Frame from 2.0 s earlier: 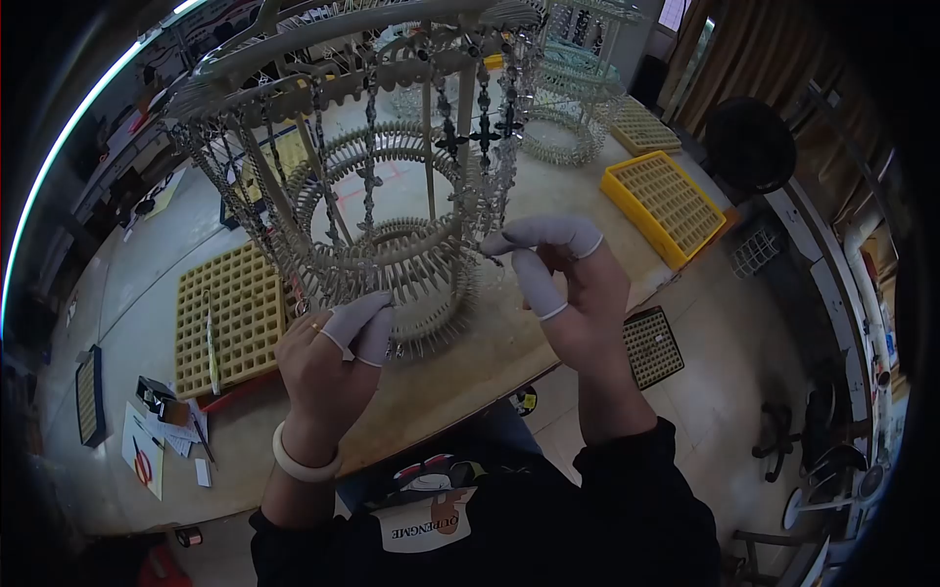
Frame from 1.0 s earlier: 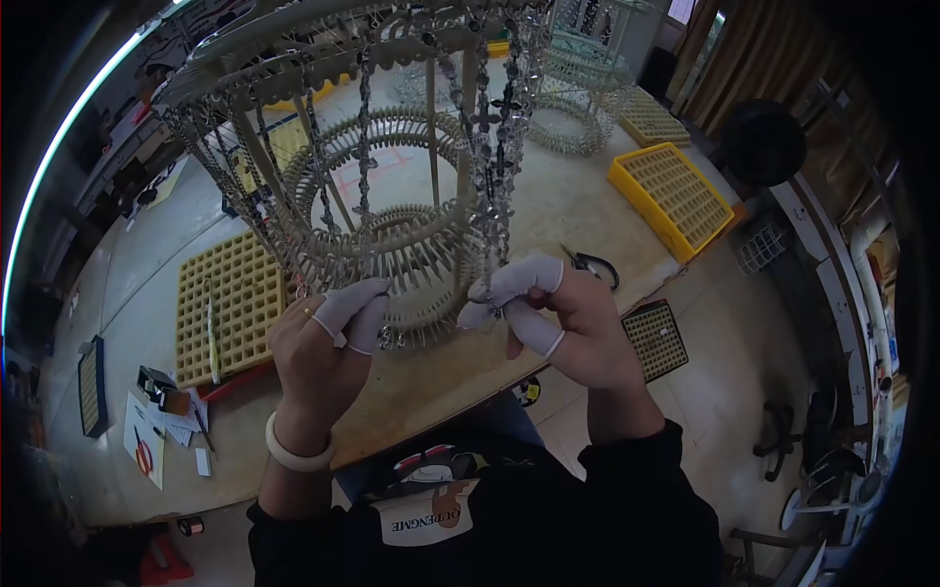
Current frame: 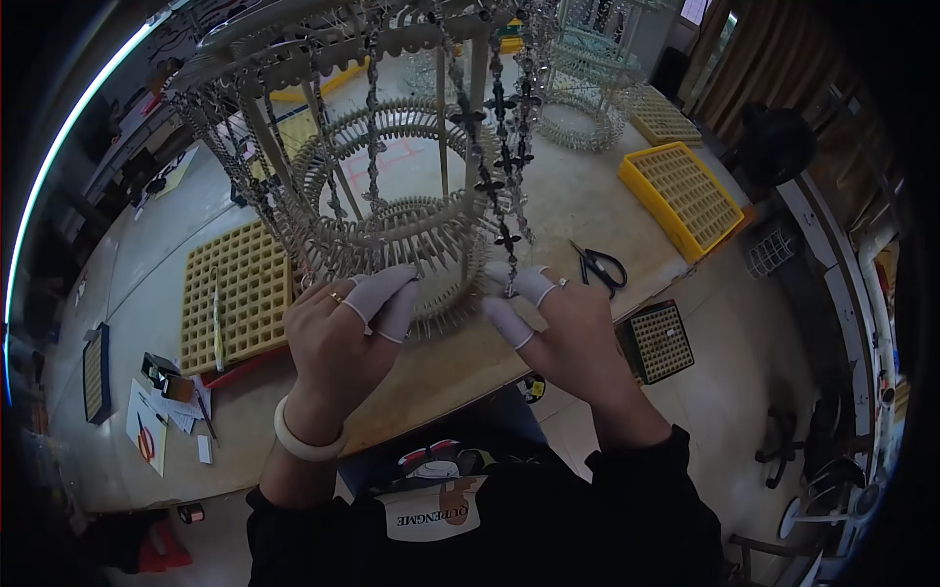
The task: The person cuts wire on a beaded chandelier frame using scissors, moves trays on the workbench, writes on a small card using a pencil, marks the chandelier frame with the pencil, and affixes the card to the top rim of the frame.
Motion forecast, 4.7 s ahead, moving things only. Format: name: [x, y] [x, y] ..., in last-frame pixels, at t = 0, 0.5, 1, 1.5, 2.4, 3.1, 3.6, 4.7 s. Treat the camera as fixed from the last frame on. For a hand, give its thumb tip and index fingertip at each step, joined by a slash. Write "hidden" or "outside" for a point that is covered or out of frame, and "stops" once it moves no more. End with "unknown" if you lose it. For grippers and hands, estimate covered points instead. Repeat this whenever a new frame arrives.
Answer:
round chandelier frame with hooks: [360, 139] [367, 149] [367, 149] [367, 149] [367, 149] [372, 148] [369, 141] [378, 113]
beaded metal chain with clovers: [483, 169] [476, 155] [487, 150] [414, 146] [403, 150] [408, 141] stops
beaded metal chain with clovers: hidden hidden hidden hidden [479, 120] [479, 120] [479, 120] [506, 109]
left hand: [401, 287]/[402, 273] [458, 319]/[461, 282] [490, 312]/[484, 283] [397, 282]/[391, 263] [395, 275]/[393, 256] [418, 297]/[424, 275] [406, 306]/[422, 282] [406, 311]/[428, 289]
right hand: [490, 311]/[494, 280] [497, 306]/[494, 280] [506, 306]/[508, 282] [506, 319]/[468, 275] [493, 340]/[457, 297] [503, 315]/[508, 285] [516, 254]/[512, 223] [515, 236]/[523, 176]

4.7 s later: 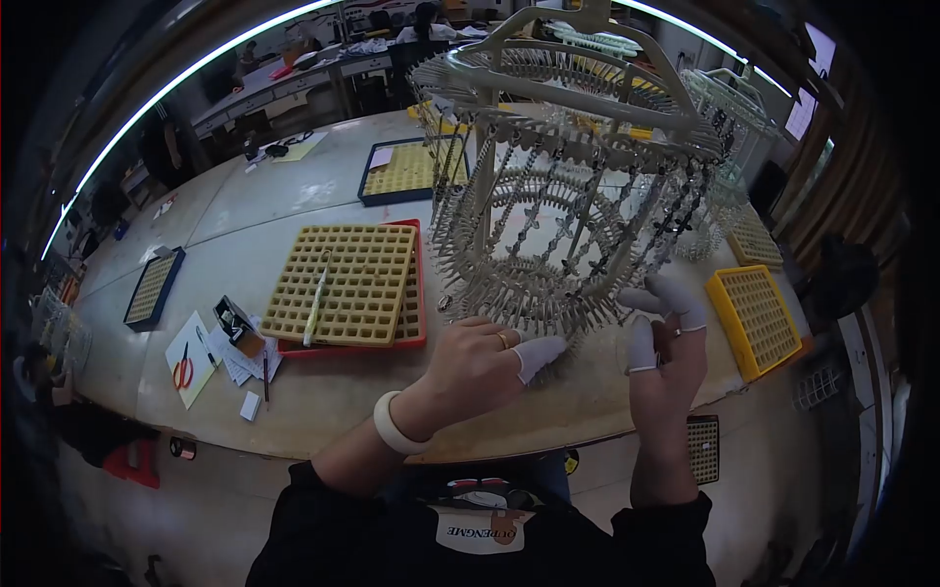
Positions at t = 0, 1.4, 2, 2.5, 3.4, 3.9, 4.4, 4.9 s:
round chandelier frame with hooks: [566, 191] [564, 190] [540, 182] stops
beaded metal chain with clovers: [664, 227] [695, 239] [674, 245] [682, 262] [671, 257] [665, 257] [655, 256] [657, 260]
left hand: [527, 356]/[555, 345] [527, 334]/[532, 326] [546, 339]/[544, 332] [551, 343]/[547, 332] [564, 354]/[563, 338] [569, 354]/[565, 340] [556, 367]/[553, 356] [565, 365]/[557, 351]
right hand: [639, 324]/[658, 280] [694, 349]/[703, 340] [695, 370]/[699, 366] [663, 354]/[666, 346] [648, 355]/[650, 345] [631, 342]/[631, 334] [623, 349]/[624, 346] [614, 346]/[620, 342]

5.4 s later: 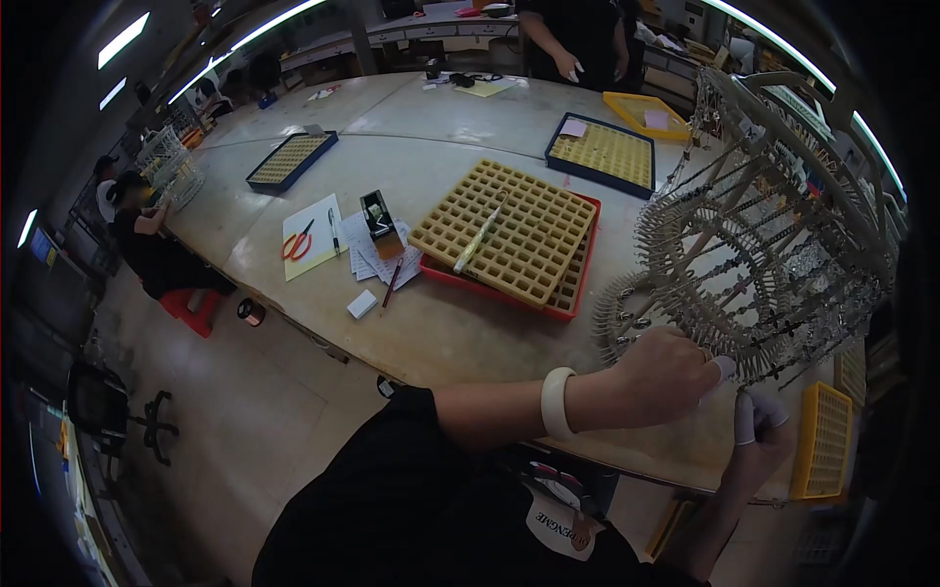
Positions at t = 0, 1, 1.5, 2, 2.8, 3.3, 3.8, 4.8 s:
round chandelier frame with hooks: [761, 232] [761, 232] [761, 232] [761, 232] [761, 232] [768, 261] [763, 252] [774, 234]
beaded metal chain with clovers: [808, 338] [799, 334] [801, 334] [791, 315] [781, 297] [789, 297] [789, 297] hidden
left hand: [698, 388]/[697, 375] [718, 379]/[720, 366] [704, 385]/[701, 372] [710, 370]/[728, 358] [699, 377]/[739, 365] [723, 394]/[741, 382] [714, 379]/[725, 369] [713, 385]/[714, 375]
right hand: [742, 398]/[748, 398] [726, 397]/[736, 381] [727, 407]/[737, 393] [701, 413]/[717, 391] [717, 415]/[738, 394] [742, 419]/[763, 409] [763, 425]/[756, 410] [772, 416]/[773, 400]

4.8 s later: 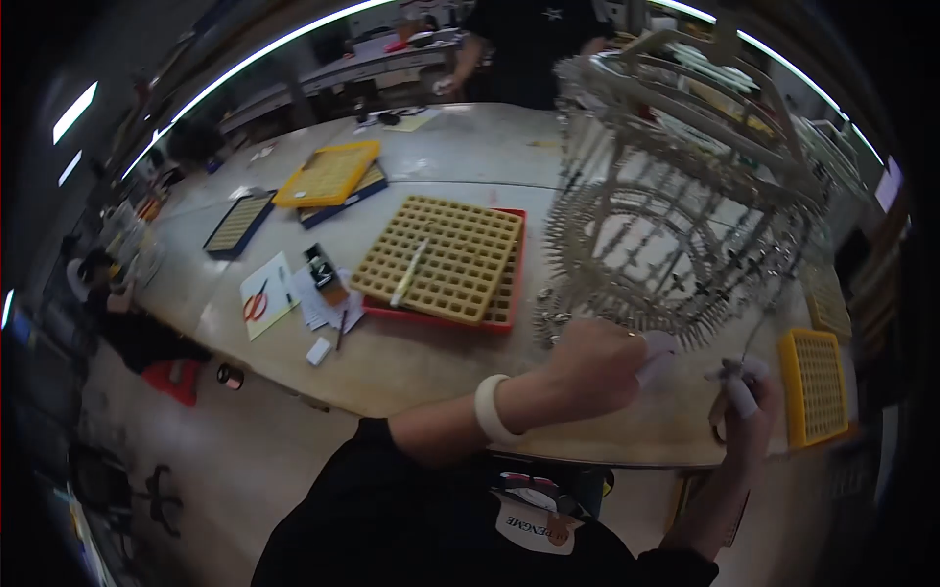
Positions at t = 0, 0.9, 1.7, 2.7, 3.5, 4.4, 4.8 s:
round chandelier frame with hooks: [676, 198] [663, 193] [666, 192] [663, 223] stops
beaded metal chain with clovers: [778, 286] [781, 299] [781, 300] [776, 302] [757, 297] [726, 288] [719, 285]
left hand: [647, 363]/[646, 353] [635, 367]/[638, 356] [637, 369]/[639, 356] [648, 383]/[641, 375] [657, 387]/[653, 376] [661, 354]/[670, 343] [656, 352]/[666, 342]
right hand: [731, 378]/[728, 362] [724, 383]/[721, 374] [745, 378]/[744, 372] [724, 393]/[726, 381] [708, 379]/[712, 378] [682, 382]/[694, 358] [675, 379]/[684, 355]

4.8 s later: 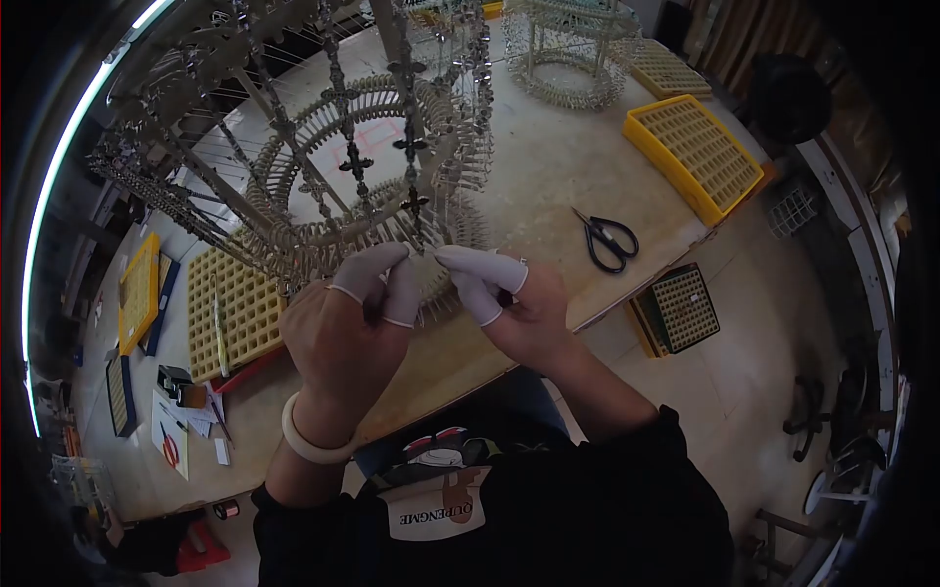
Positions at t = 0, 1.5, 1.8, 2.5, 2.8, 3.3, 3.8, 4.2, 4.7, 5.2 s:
beaded metal chain with clovers: [410, 139] [394, 142] [396, 140] [362, 149] stops
beaded metal chain with clovers: hidden hidden hidden [406, 124] [412, 119] [414, 124] [414, 124] [418, 129] [458, 107] [439, 97]
left hand: [401, 269]/[398, 253] [391, 305]/[391, 274] [411, 309]/[415, 266] [416, 300]/[413, 283] [409, 295]/[409, 280] [407, 297]/[419, 276] [403, 283]/[420, 272] [402, 287]/[417, 310] [429, 282]/[457, 291] [432, 278]/[453, 273]
right hand: [460, 275]/[441, 246] [459, 288]/[437, 255] [458, 289]/[437, 254] [448, 315]/[446, 297] [441, 281]/[434, 265] [444, 274]/[433, 256] [457, 268]/[434, 250] [459, 279]/[434, 260] [486, 263]/[469, 245] [489, 251]/[473, 244]

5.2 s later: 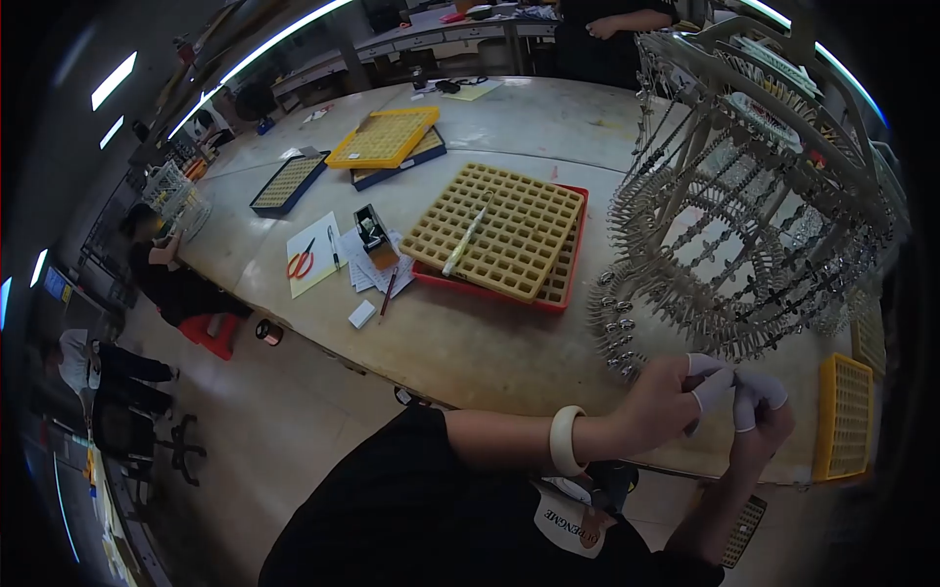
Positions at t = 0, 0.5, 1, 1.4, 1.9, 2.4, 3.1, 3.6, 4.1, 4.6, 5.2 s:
black-handled scissors: [781, 432] [781, 432] [781, 432] [781, 432] [781, 432] [781, 432] [781, 432] [781, 432] [758, 429] [770, 428] [701, 463]
beaded metal chain with clovers: [801, 279] [808, 289] [817, 299] [806, 290] [805, 289] [784, 281] [775, 294] [774, 290] [766, 288] stops
left hand: [723, 377]/[727, 383] [715, 365]/[718, 392] [716, 385]/[718, 367] [722, 382]/[719, 373] [719, 387]/[725, 402] [715, 380]/[715, 369] [697, 370]/[705, 356] [692, 368]/[701, 352] [701, 413]/[721, 394] [700, 455]/[715, 445] [693, 424]/[693, 426]
right hand: [743, 386]/[742, 374] [738, 390]/[738, 374] [739, 389]/[741, 373] [740, 390]/[740, 372] [742, 392]/[742, 373] [738, 391]/[737, 374] [738, 386]/[741, 359] [758, 374]/[767, 352] [769, 427]/[778, 430] [764, 429]/[774, 431] [702, 466]/[715, 440]

